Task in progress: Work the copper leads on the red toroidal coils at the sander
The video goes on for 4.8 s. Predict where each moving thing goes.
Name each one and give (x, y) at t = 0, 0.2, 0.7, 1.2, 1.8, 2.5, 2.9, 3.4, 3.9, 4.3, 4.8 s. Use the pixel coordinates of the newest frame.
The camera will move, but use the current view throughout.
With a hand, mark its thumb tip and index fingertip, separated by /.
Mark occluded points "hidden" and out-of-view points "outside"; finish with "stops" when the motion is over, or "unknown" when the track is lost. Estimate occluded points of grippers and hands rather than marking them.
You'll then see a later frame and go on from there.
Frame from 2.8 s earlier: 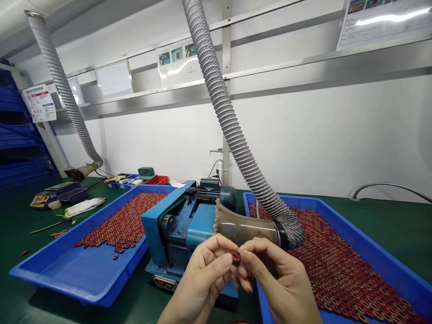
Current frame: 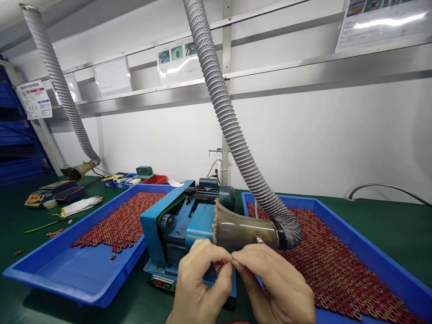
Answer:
red toroidal coil: (219, 265) (219, 265) (219, 265) (219, 264) (221, 264) (221, 264) (224, 274) (224, 265) (219, 257) (214, 250) (222, 252)
left hand: (225, 255)/(232, 270) (227, 257)/(237, 270) (228, 258)/(238, 267) (223, 257)/(230, 270) (225, 255)/(232, 270) (228, 257)/(234, 269) (227, 259)/(235, 271) (230, 258)/(234, 272) (223, 237)/(224, 244) (205, 228)/(209, 238) (224, 246)/(227, 252)
right hand: (238, 261)/(230, 269) (241, 248)/(242, 280) (243, 250)/(243, 279) (234, 257)/(228, 262) (240, 255)/(239, 267) (236, 260)/(232, 266) (242, 247)/(250, 290) (244, 249)/(242, 267) (219, 251)/(222, 244) (216, 251)/(218, 244) (223, 249)/(223, 242)

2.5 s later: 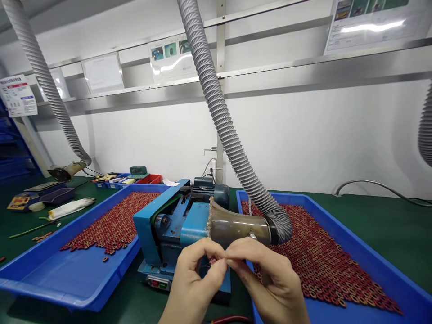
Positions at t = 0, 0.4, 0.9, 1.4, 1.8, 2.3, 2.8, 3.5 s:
red toroidal coil: (214, 261) (217, 270) (217, 261) (211, 254) (207, 247) (215, 249) (217, 251) hidden
left hand: (221, 254)/(226, 265) (220, 256)/(227, 267) (222, 254)/(227, 268) (215, 234)/(217, 241) (198, 226)/(202, 236) (217, 243)/(219, 249) (216, 242)/(214, 244) (219, 244)/(224, 254)
right hand: (228, 256)/(224, 262) (234, 243)/(241, 284) (236, 245)/(234, 262) (212, 248)/(215, 241) (209, 249)/(211, 241) (216, 246)/(216, 239) (219, 250)/(226, 246) (210, 248)/(214, 234)

